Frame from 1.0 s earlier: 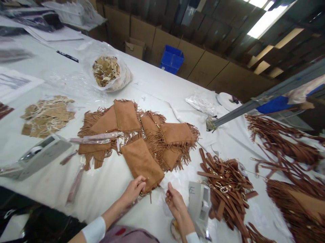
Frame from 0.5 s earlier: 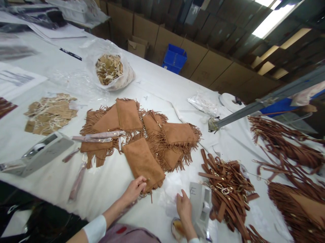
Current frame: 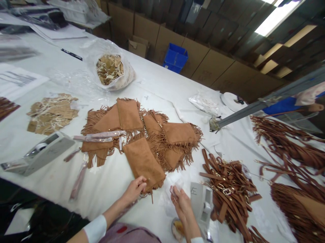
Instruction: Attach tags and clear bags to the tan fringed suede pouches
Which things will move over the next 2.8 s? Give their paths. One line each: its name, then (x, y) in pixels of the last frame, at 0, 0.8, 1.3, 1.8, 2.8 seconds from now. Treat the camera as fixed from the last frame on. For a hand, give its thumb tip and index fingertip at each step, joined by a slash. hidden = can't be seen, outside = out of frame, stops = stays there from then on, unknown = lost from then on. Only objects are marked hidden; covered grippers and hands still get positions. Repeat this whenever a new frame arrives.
small white tissue wrapper: (176, 187) (155, 176) (150, 182) (156, 176) (146, 183)
left hand: (145, 183)/(146, 184) (147, 182)/(148, 179) (147, 182)/(147, 183) (146, 184)/(145, 184) (142, 186)/(140, 181)
right hand: (173, 185)/(174, 185) (151, 177)/(152, 179) (148, 181)/(147, 187) (155, 174)/(156, 179) (141, 185)/(142, 186)

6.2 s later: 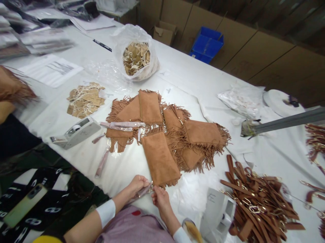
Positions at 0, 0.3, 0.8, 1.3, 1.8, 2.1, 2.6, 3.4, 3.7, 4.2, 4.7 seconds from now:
small white tissue wrapper: (149, 187) (147, 188) (144, 187) (144, 190) (145, 189) (144, 188) (145, 188) (144, 191) (147, 188) stops
right hand: (155, 184)/(153, 190) (149, 185)/(150, 191) (145, 185)/(147, 189) (145, 184)/(146, 188) (145, 183)/(145, 187) (144, 185)/(145, 188) (145, 183)/(147, 185) (146, 182)/(149, 188) (147, 182)/(149, 191) (149, 182)/(149, 192) (145, 183)/(147, 189)

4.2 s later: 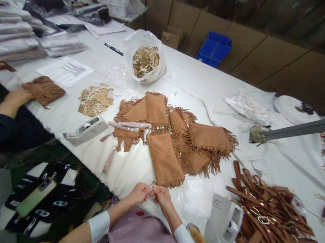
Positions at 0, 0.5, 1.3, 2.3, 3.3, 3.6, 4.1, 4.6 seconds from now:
small white tissue wrapper: (151, 188) (151, 188) (148, 196) (148, 191) (151, 190) (152, 189) (150, 189) (148, 188)
left hand: (153, 186)/(150, 196) (149, 188)/(149, 195) (152, 186)/(152, 192) (147, 192)/(146, 191) (152, 190)/(149, 193) (152, 190)/(149, 195) (151, 190)/(152, 194) (148, 190)/(149, 187)
right hand: (155, 184)/(153, 193) (150, 184)/(152, 191) (151, 183)/(150, 194) outside outside (167, 203)/(164, 209) (149, 186)/(152, 196) (149, 187)/(152, 194)

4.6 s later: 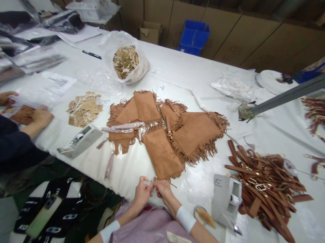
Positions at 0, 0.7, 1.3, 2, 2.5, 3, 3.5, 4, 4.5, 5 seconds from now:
tan fringed suede pouch: (162, 154) (162, 154) (162, 154) (162, 154) (161, 154) (162, 155) (161, 156) (135, 130) (120, 124) (120, 124)
tan fringed suede pouch: (196, 134) (196, 134) (196, 134) (196, 134) (196, 134) (196, 134) (196, 134) (196, 134) (197, 134) (184, 147)
left hand: (152, 184)/(153, 182) (155, 184)/(154, 188) (152, 183)/(151, 187) (155, 182)/(153, 183) (152, 185)/(156, 186) (154, 198)/(158, 198) (158, 161)/(155, 159) (129, 136)/(125, 132) (146, 154)/(146, 152) (152, 154)/(156, 159)
right hand: (152, 181)/(156, 187) (153, 183)/(155, 188) (153, 183)/(156, 178) (153, 181)/(158, 176) (153, 181)/(158, 178) (156, 181)/(161, 178) (153, 188)/(157, 180) (188, 155)/(189, 157) (186, 144)/(190, 145) (183, 160)/(181, 149)

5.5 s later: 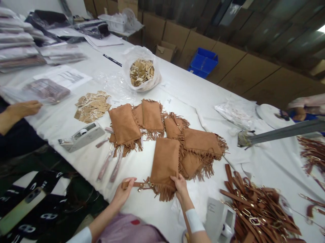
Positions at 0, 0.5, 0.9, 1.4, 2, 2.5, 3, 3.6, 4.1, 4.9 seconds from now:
small white tissue wrapper: hidden hidden hidden hidden outside outside (228, 242) (183, 196) (182, 194) (172, 187)
left hand: (135, 179)/(137, 180) (155, 208)/(158, 210) (169, 232)/(168, 230) (172, 204)/(168, 208) (170, 203)/(166, 204) (168, 198)/(163, 200) (166, 192)/(167, 191) (167, 191)/(165, 197) (165, 192)/(165, 197) (165, 185)/(161, 191)
right hand: (173, 176)/(174, 173) (160, 210)/(158, 224) (171, 230)/(166, 229) outside/(185, 242) outside outside (225, 241)/(224, 242) (183, 191)/(182, 197) (180, 189)/(181, 191) (167, 191)/(167, 188)

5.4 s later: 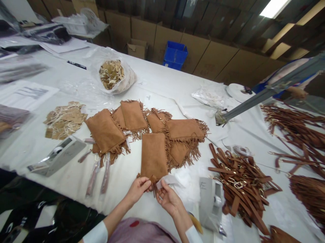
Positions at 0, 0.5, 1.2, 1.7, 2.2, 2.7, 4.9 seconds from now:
small white tissue wrapper: (168, 182) (166, 179) (166, 181) (165, 181) (161, 181) (162, 181) (144, 190)
left hand: (152, 181)/(151, 188) (151, 187)/(149, 195) (150, 186)/(149, 193) (151, 187)/(148, 193) (149, 182)/(148, 188) (149, 188)/(147, 194) (128, 207)/(126, 205)
right hand: (161, 180)/(162, 184) (162, 178)/(163, 180) (161, 177)/(162, 180) (162, 177)/(162, 181) (161, 178)/(161, 183) (160, 177)/(161, 183) (143, 188)/(143, 190)

